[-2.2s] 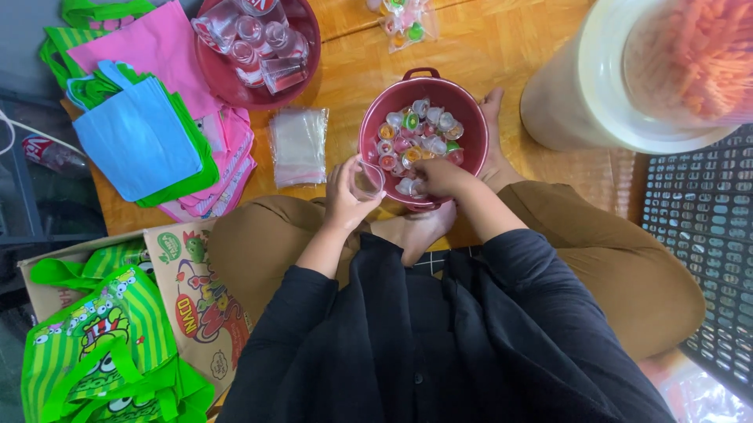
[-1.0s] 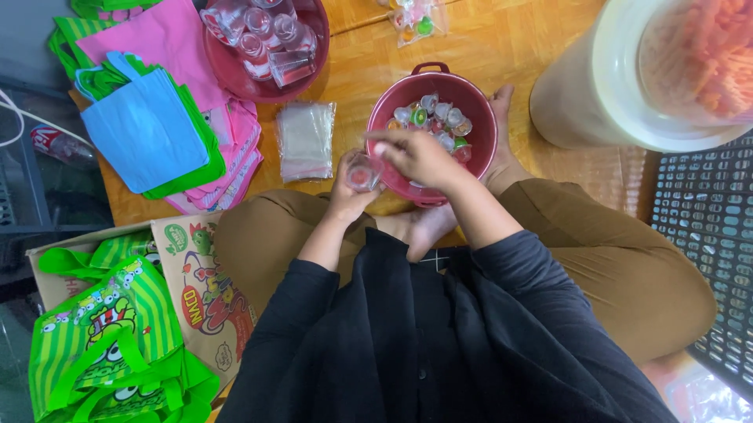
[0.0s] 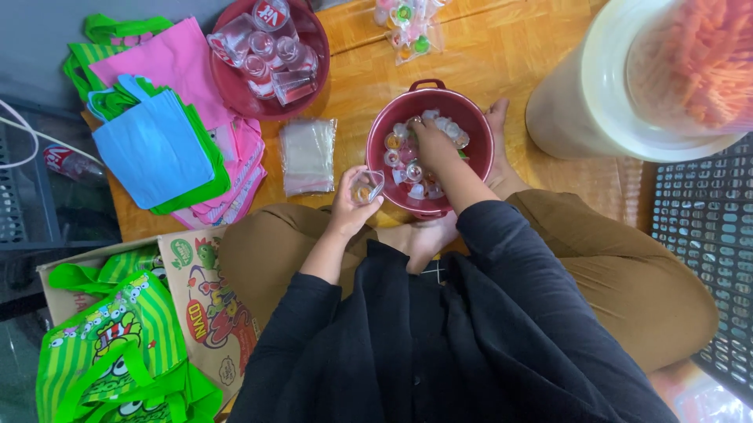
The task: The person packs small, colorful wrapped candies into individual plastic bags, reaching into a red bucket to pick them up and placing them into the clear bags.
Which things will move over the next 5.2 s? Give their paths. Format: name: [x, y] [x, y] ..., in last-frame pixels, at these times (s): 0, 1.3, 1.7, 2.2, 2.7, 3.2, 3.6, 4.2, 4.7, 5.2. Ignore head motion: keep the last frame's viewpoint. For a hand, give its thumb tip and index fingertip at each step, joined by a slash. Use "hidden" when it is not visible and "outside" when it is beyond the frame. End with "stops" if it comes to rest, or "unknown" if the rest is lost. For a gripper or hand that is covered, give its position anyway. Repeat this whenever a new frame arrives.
clear plastic bag: [367, 187] [373, 180] [373, 187] [373, 190] [382, 192] outside stops
clear plastic bag: hidden hidden hidden hidden hidden [306, 152] [301, 153] [369, 205] [380, 202] [401, 190]
green jelly cup candy: hidden hidden hidden hidden [392, 191] outside stops
left hand: [381, 200]/[363, 167] [353, 187]/[352, 182] [354, 191]/[354, 189] [359, 192]/[361, 192] [355, 193]/[355, 191] [318, 182]/[301, 168] [284, 154]/[287, 154] [361, 191]/[361, 181] [374, 205]/[367, 178] [384, 201]/[370, 201]
right hand: [419, 147]/[410, 124] [384, 185]/[384, 180] [378, 194]/[376, 175] [375, 190]/[377, 187] [401, 181]/[410, 177] [429, 105]/[424, 78] [419, 152]/[414, 134] [373, 191]/[375, 185] [391, 167]/[393, 169] [422, 202]/[421, 190]

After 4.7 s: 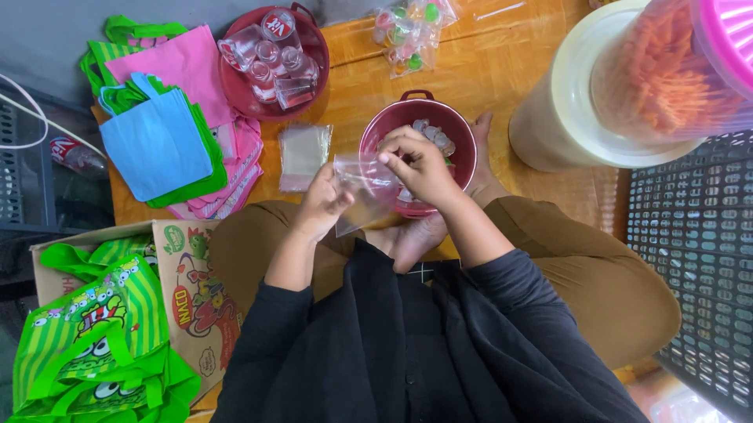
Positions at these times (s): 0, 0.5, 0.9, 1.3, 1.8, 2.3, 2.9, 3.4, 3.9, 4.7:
clear plastic bag: [366, 192] [387, 184] [393, 212] [392, 173] [361, 228] [362, 183] [365, 182] [361, 179] [364, 184] [348, 183]
left hand: [360, 191]/[356, 169] [372, 195]/[358, 195] [388, 221]/[380, 208] [335, 190]/[338, 182] [381, 236]/[387, 200] [378, 201]/[356, 160] [377, 195]/[365, 170] [378, 196]/[361, 166] [378, 200]/[364, 170] [364, 188]/[351, 160]
right hand: [377, 157]/[378, 159] [404, 190]/[403, 179] [414, 189]/[418, 186] [417, 170]/[422, 171] [380, 226]/[366, 219] [393, 199]/[398, 193] [394, 149]/[386, 141] [371, 162]/[370, 145] [415, 183]/[411, 167] [395, 185]/[399, 169]

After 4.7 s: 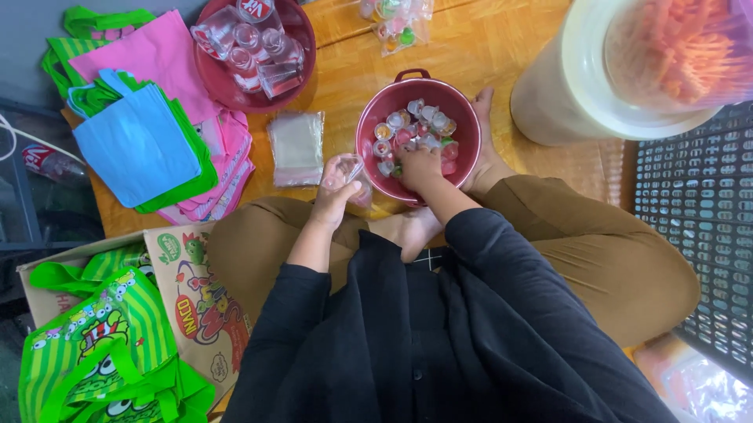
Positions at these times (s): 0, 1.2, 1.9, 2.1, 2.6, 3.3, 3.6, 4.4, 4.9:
clear plastic bag: [351, 181] [360, 176] [366, 181] [364, 185] [355, 174] [401, 7] stops
clear plastic bag: hidden hidden hidden hidden hidden [298, 148] [299, 148] [303, 158] [257, 167]
clear plastic bag: hidden hidden hidden hidden hidden hidden hidden [319, 179] [338, 150]
green jelly cup candy: [397, 170] [368, 184] [363, 186] [367, 190] [362, 177] outside outside hidden hidden
left hand: [366, 183]/[350, 154] [344, 173]/[342, 166] [353, 178]/[351, 175] [358, 180]/[356, 176] [336, 170]/[336, 168] [308, 180]/[303, 167] [305, 172]/[309, 173] [314, 165]/[305, 164] [268, 165]/[250, 151]
right hand: [397, 174]/[399, 156] [378, 169]/[381, 170] [364, 182]/[361, 173] [364, 179]/[365, 177] [378, 164]/[383, 163] [441, 57]/[448, 28] [412, 125]/[405, 110] [403, 135]/[396, 121] [404, 135]/[396, 120]

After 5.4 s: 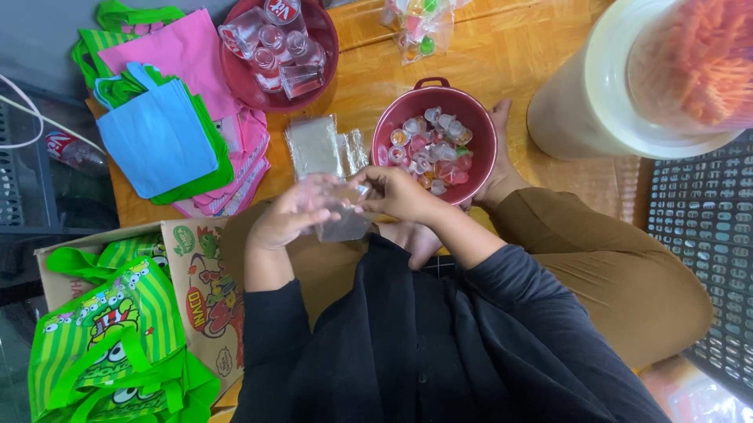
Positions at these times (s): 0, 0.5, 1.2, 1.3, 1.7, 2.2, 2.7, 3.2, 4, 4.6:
clear plastic bag: [342, 213] [345, 203] [389, 177] [396, 164] [395, 158] [397, 157] [371, 172] [372, 173] [377, 181] [374, 179]
left hand: [328, 209]/[332, 182] [344, 189]/[321, 195] [361, 219]/[359, 211] [342, 214]/[340, 211] [357, 203]/[342, 176] [338, 188]/[307, 160] [391, 184]/[368, 149] [391, 192]/[366, 153] [394, 194]/[375, 164] [393, 195]/[373, 159]
right hand: [354, 212]/[348, 188] [369, 203]/[352, 160] [424, 145]/[423, 141] [434, 135]/[432, 132] [432, 134]/[430, 132] [421, 145]/[418, 152] [413, 143]/[405, 128] [418, 193]/[414, 177] [410, 156]/[406, 141] [404, 160]/[406, 144]

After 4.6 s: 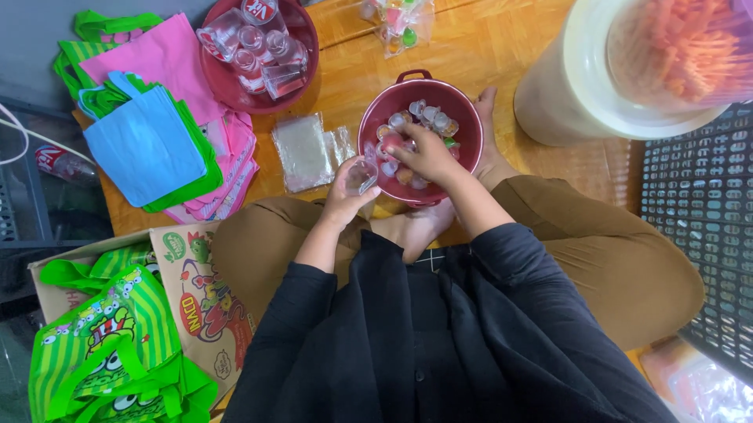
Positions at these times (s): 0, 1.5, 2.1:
red jelly cup candy: [392, 143] hidden [368, 205]
right hand: [390, 157]/[391, 141] [436, 147]/[428, 140] [426, 189]/[426, 176]

